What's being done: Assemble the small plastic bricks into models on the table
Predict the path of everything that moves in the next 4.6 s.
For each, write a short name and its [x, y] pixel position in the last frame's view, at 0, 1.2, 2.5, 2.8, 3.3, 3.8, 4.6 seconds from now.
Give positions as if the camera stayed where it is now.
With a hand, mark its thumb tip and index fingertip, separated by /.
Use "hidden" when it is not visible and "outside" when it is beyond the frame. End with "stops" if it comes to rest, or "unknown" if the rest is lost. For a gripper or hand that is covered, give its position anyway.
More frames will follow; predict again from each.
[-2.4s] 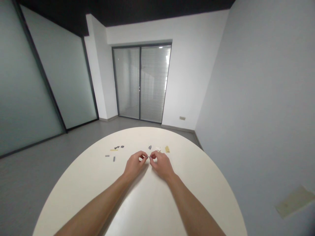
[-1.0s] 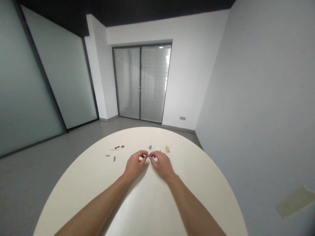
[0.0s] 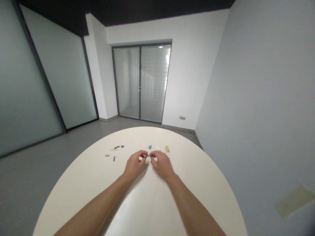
right hand: [152, 157]/[150, 157] [152, 158]/[150, 157] [151, 159]/[150, 159] [150, 161]/[150, 160] [149, 163]/[148, 157] [148, 162]/[148, 157] [150, 162]/[149, 158]

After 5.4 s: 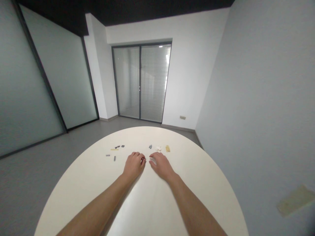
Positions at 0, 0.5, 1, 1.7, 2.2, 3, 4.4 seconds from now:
dark gray brick: [123, 146] [123, 146] [123, 146] [123, 146] [123, 146] [123, 146] [149, 159]
left hand: [144, 159]/[145, 160] [145, 162]/[145, 161] [145, 158]/[145, 157] [146, 148]/[147, 149] [147, 148]/[148, 149] [143, 151]/[143, 150] [146, 161]/[153, 158]

